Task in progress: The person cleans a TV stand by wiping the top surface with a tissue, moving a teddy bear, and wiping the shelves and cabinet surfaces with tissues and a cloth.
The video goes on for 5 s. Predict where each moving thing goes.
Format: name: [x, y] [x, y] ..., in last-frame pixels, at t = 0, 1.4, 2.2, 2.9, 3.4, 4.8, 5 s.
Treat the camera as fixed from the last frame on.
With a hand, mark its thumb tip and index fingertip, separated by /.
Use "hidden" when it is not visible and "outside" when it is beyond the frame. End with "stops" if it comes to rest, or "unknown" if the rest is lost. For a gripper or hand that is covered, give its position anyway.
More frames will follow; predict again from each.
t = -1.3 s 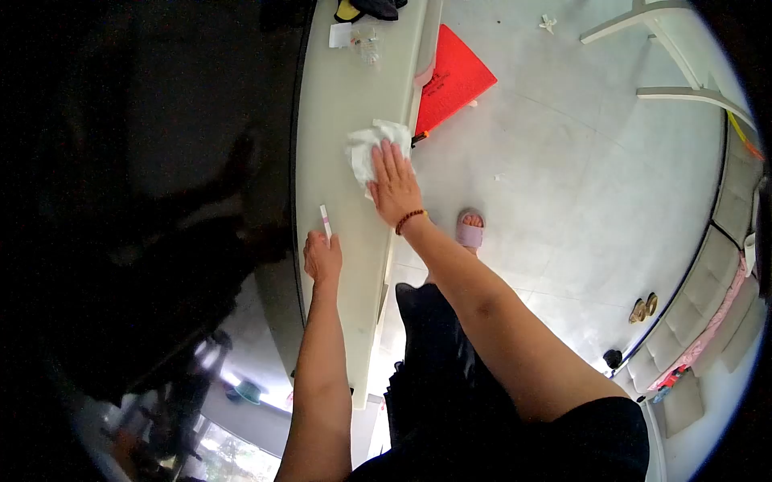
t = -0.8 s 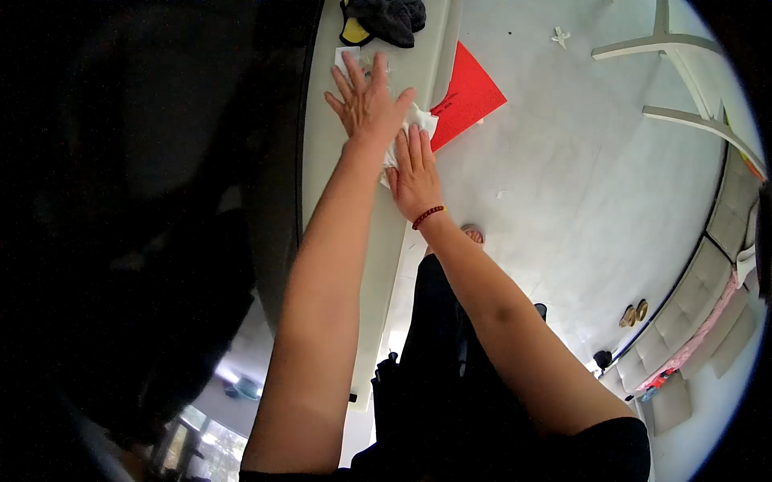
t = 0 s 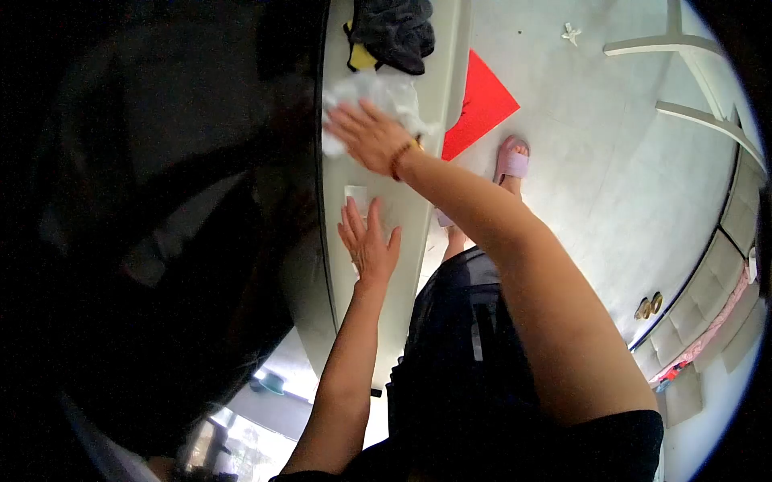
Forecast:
white tissue: [372, 102] [343, 28] [445, 5] outside outside outside [409, 18]
grey and yellow cloth: [391, 34] [405, 163] [405, 152] [404, 151] [401, 152] stops
left hand: [393, 228]/[373, 199] [408, 172]/[392, 151] stops
right hand: [349, 147]/[330, 120] [309, 63]/[301, 53] [443, 24]/[438, 2] [396, 10]/outside [431, 2]/outside outside [411, 58]/[400, 37]

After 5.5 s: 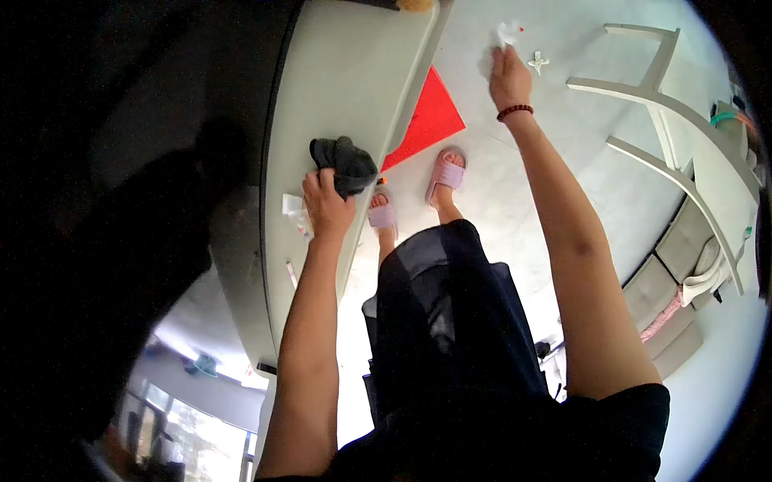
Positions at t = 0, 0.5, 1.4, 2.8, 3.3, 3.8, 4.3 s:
white tissue: [507, 36] [384, 150] [353, 247] [320, 336] [331, 373] [339, 345] [338, 350]
grey and yellow cloth: [345, 164] [329, 146] [345, 314] [390, 371] [390, 353] [394, 348] [395, 357]
left hand: [346, 191]/[333, 171] [337, 173]/[317, 149] [353, 327]/[340, 313] [395, 374]/[389, 367] [393, 357]/[388, 351] [397, 352]/[392, 346] [398, 362]/[392, 355]
right hand: [493, 49]/[493, 47] [369, 175]/[385, 154] [348, 251]/[353, 249] [334, 333]/[322, 337] [337, 367]/[328, 377] [337, 348]/[339, 345] [337, 354]/[337, 349]

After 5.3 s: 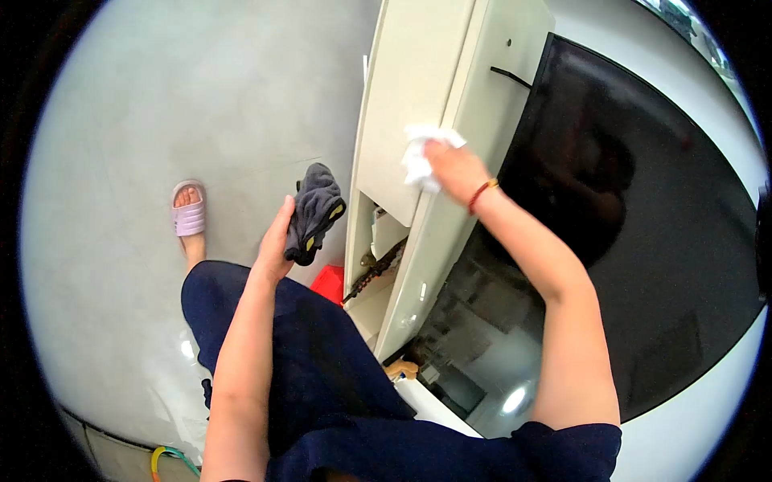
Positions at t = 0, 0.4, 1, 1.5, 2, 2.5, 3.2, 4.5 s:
white tissue: [426, 152] [469, 104] [470, 108] [478, 111] [471, 110] [470, 106] stops
grey and yellow cloth: [315, 211] [348, 181] [354, 121] [369, 55] [366, 62] outside [366, 63] [457, 16]
left hand: [294, 198]/[317, 204] [355, 204]/[359, 186] [358, 137]/[354, 129] [372, 59]/[369, 56] [370, 64]/[369, 68] [383, 9]/outside [352, 78]/[360, 72] [461, 16]/outside
right hand: [439, 164]/[433, 155] [460, 128]/[474, 101] [464, 126]/[473, 104] [466, 132]/[474, 113] [463, 135]/[472, 111] [468, 127]/[474, 105] stops

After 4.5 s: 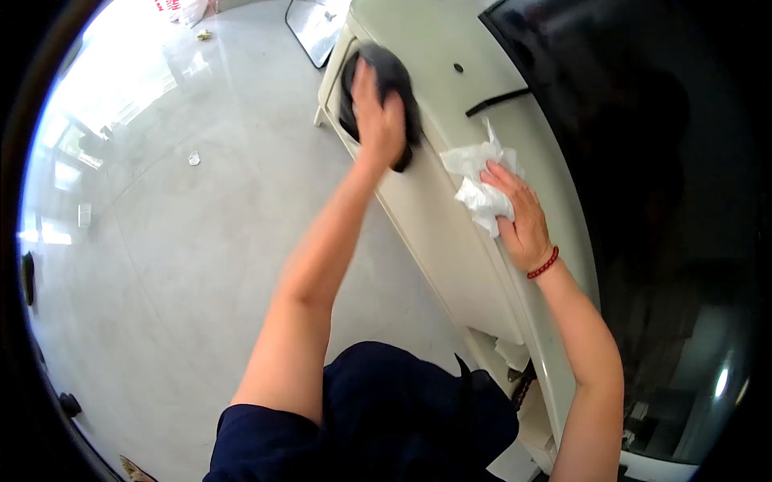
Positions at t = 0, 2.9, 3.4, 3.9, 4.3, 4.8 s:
white tissue: [484, 183] hidden [496, 209] [545, 383] [503, 379] [492, 365]
grey and yellow cloth: [384, 100] hidden [469, 355] [448, 335] [464, 338] [454, 331]

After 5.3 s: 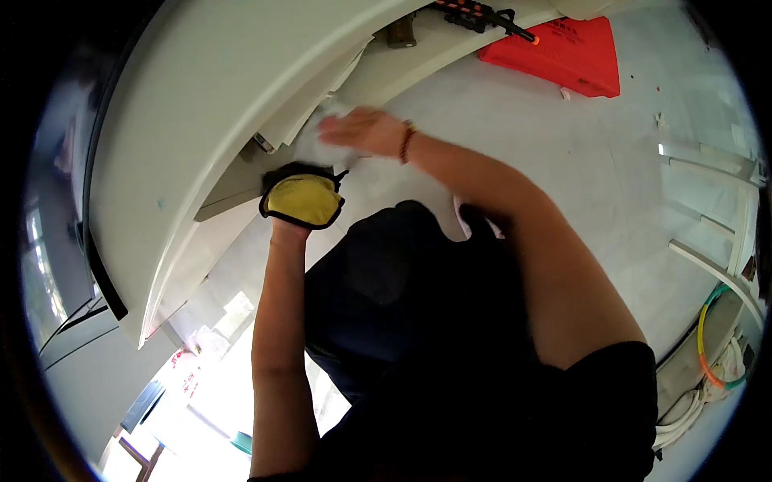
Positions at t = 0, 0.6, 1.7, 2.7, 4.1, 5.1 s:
white tissue: [328, 130] [404, 88] [247, 185] [292, 195] [487, 34] [539, 4]
grey and yellow cloth: [302, 195] [307, 167] [299, 219] [305, 204] [398, 103] [397, 103]
black toy gun with orange tip: [480, 16] [480, 16] [480, 16] [480, 16] [469, 10] outside
left hand: [310, 186]/[321, 169] [286, 165]/[294, 151] [280, 203]/[282, 197] [285, 197]/[289, 188] [383, 89]/[379, 82] [381, 90]/[378, 85]
right hand: [351, 137]/[324, 137] [423, 108]/[413, 82] [257, 187]/[242, 174] [313, 184]/[289, 177] [483, 43]/[495, 47] [535, 15]/[546, 14]

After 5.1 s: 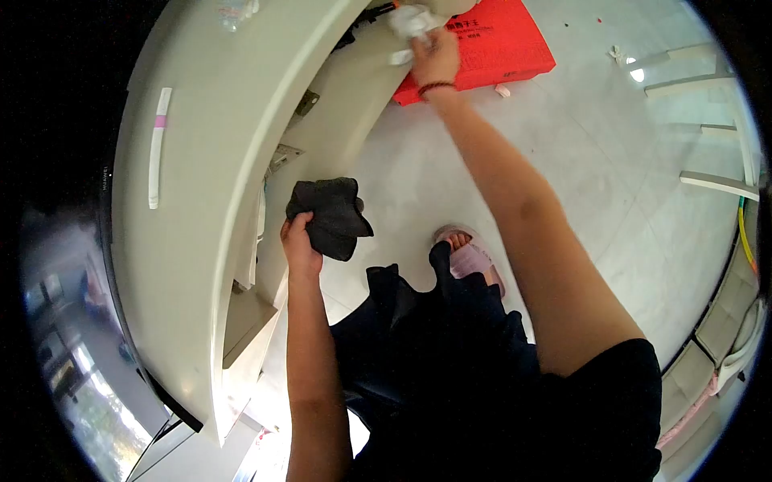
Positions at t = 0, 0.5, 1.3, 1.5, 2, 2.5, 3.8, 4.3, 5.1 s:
white tissue: [410, 27] [396, 35] [328, 73] [318, 151] [316, 147] [310, 164] [302, 165] [321, 131] [357, 76]
grey and yellow cloth: [328, 214] [330, 216] [331, 216] [332, 216] [333, 217] [332, 230] [313, 276] [305, 272] [313, 255]
left hand: [308, 214]/[307, 204] [310, 213]/[308, 202] [311, 212]/[310, 205] [311, 211]/[309, 205] [313, 214]/[312, 204] [314, 225]/[312, 214] [291, 279]/[295, 265] [285, 276]/[287, 261] [292, 257]/[294, 241]
right hand: [412, 42]/[424, 33] [406, 51]/[409, 42] [343, 85]/[330, 73] [347, 145]/[329, 141] [353, 150]/[334, 145] [332, 174]/[317, 167] [294, 203]/[297, 200] [275, 221]/[266, 210] [385, 86]/[373, 77]

